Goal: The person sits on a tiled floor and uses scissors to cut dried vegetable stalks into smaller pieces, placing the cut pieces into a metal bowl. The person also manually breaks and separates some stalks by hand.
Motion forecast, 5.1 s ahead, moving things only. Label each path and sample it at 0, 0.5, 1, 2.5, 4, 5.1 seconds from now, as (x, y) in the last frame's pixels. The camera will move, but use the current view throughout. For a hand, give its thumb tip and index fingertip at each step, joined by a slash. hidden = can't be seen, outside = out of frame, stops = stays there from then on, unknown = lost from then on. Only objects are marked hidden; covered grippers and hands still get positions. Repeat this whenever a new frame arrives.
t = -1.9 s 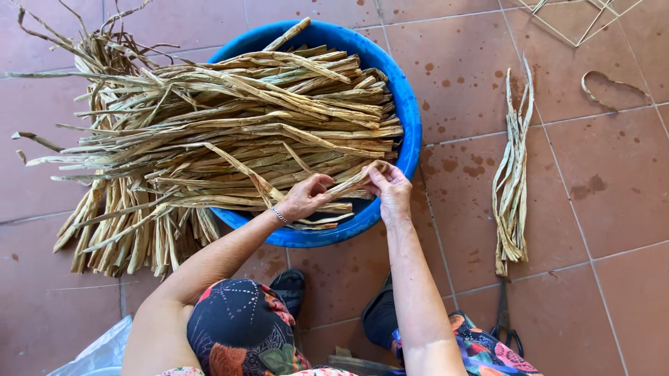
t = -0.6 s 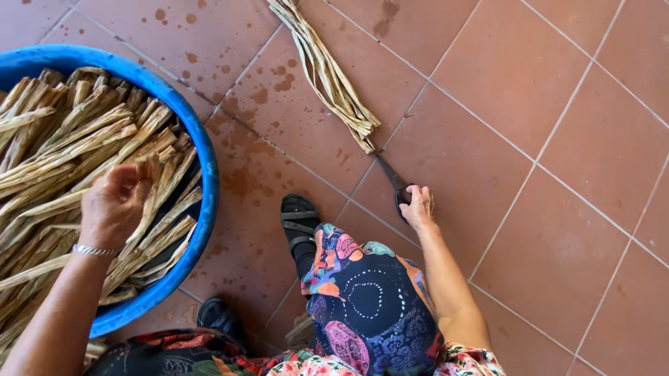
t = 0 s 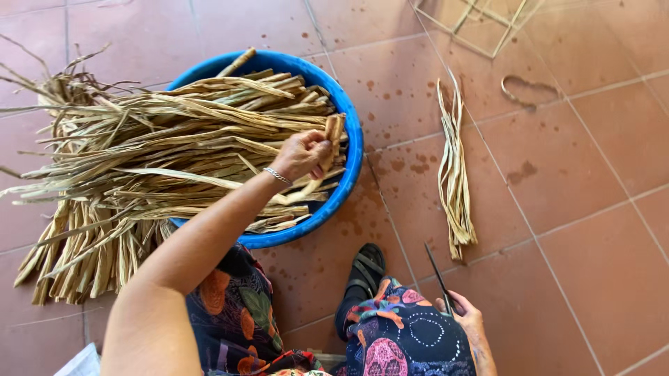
black-handled scissors: (444, 292) (355, 195) (346, 196) (368, 194) (352, 194) (369, 204)
handful of dried stalks: (326, 157) (327, 169) (324, 171) (328, 173) (334, 165) (327, 153)
left hand: (326, 146)/(330, 144) (330, 151)/(334, 149) (327, 152)/(330, 154) (329, 178)/(327, 171) (347, 169)/(347, 169) (321, 156)/(319, 152)
right hand: (440, 297)/(450, 287) (357, 203)/(360, 182) (342, 207)/(347, 185) (368, 205)/(361, 203) (352, 206)/(346, 194) (370, 210)/(358, 213)

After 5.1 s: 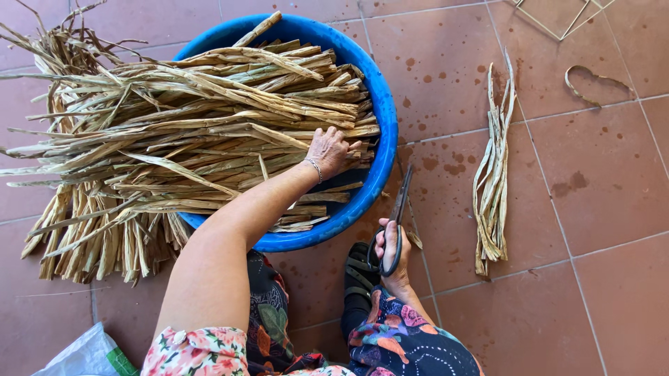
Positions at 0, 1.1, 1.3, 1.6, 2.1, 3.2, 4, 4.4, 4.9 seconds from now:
black-handled scissors: (395, 225) (377, 227) (391, 220) (405, 224) (395, 222) (375, 223) (378, 232) (407, 226) (394, 228)
handful of dried stalks: (350, 153) (364, 178) (364, 185) (331, 151) (337, 176) (356, 173) (361, 180) (330, 151) (346, 166)
left hand: (343, 155)/(342, 150) (379, 178)/(381, 183) (375, 186)/(378, 187) (354, 153)/(343, 145) (329, 186)/(330, 182) (370, 181)/(370, 174) (375, 188)/(382, 175) (349, 160)/(353, 153) (344, 174)/(343, 168)
right hand: (394, 224)/(380, 224) (373, 227)/(365, 223) (392, 224)/(378, 220) (406, 226)/(392, 218) (393, 229)/(380, 221) (373, 229)/(369, 212) (374, 233)/(365, 229) (409, 230)/(391, 221) (394, 233)/(380, 226)

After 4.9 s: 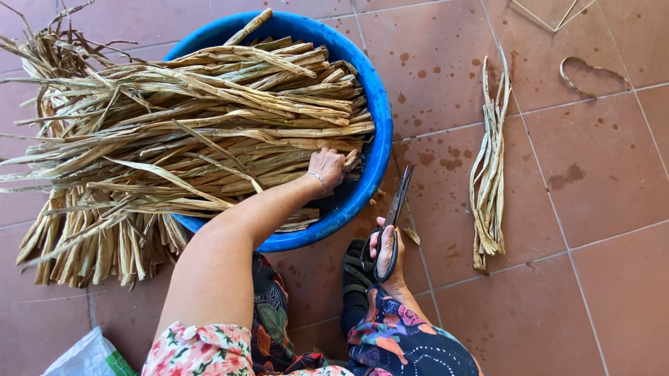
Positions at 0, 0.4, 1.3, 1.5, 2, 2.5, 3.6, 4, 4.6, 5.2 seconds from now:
black-handled scissors: (392, 222) (376, 225) (390, 220) (405, 222) (395, 222) (371, 217) (392, 227) (373, 225) stops
handful of dried stalks: (343, 162) (341, 160) (361, 180) (323, 156) (329, 166) (347, 165) (340, 161) (345, 164) (357, 174) (358, 177)
left hand: (341, 170)/(340, 164) (352, 165)/(351, 157) (365, 186)/(366, 180) (339, 165)/(336, 152) (338, 176)/(325, 170) (360, 167)/(365, 162) (335, 162)/(335, 160) (361, 164)/(362, 157) (364, 164)/(373, 161) (359, 165)/(371, 160)
right hand: (393, 228)/(378, 221) (374, 227)/(366, 217) (392, 224)/(378, 219) (408, 225)/(388, 219) (397, 227)/(380, 223) (371, 222)/(359, 212) (393, 232)/(378, 226) (375, 230)/(366, 215) (371, 225)/(363, 222) (380, 224)/(362, 220)

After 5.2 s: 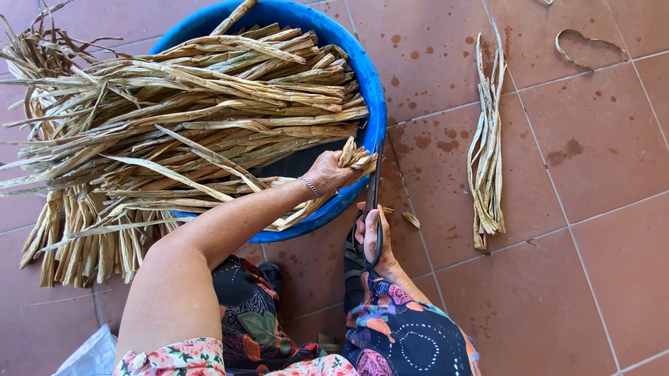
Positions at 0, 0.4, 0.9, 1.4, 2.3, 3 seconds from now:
black-handled scissors: (373, 211) (411, 203) (398, 211) (392, 210) (373, 212) (393, 209)
handful of dried stalks: (349, 163) (333, 143) (336, 154) (338, 144) stops
few dried stalks: hidden hidden hidden (317, 185) (346, 180) (353, 166)
left hand: (355, 152)/(366, 146) (357, 150)/(349, 138) (337, 182)/(334, 176) (310, 193)/(309, 189) (359, 173)/(357, 171) (350, 168)/(346, 173)
right hand: (376, 211)/(359, 208) (412, 209)/(390, 203) (403, 213)/(384, 209) (393, 215)/(379, 209) (368, 217)/(363, 205) (394, 212)/(379, 210)

